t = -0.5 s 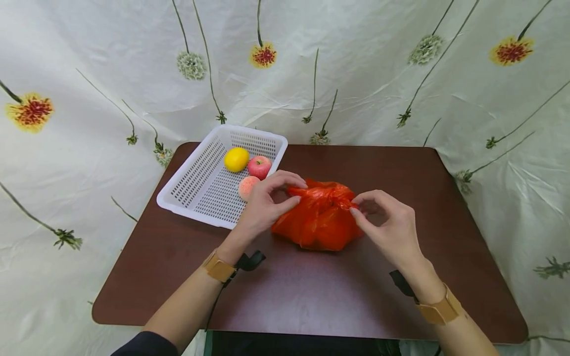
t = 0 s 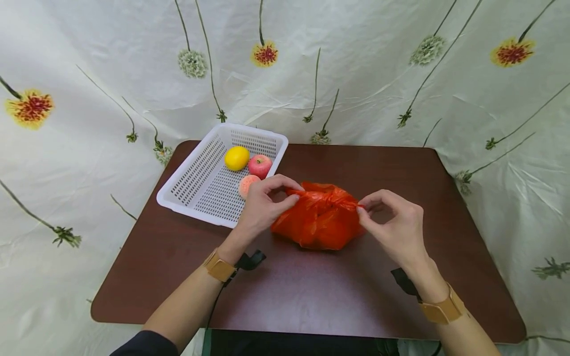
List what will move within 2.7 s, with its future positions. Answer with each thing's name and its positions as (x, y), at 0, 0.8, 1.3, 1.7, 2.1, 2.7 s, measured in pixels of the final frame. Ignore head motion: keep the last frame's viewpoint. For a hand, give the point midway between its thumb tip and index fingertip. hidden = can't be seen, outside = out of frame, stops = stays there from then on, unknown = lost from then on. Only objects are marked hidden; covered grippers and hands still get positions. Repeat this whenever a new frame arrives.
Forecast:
left hand: (288, 192) (281, 188) (274, 185) (271, 184) (270, 184) (264, 185)
right hand: (349, 208) (362, 214) (368, 219) (369, 222) (369, 218) (363, 206)

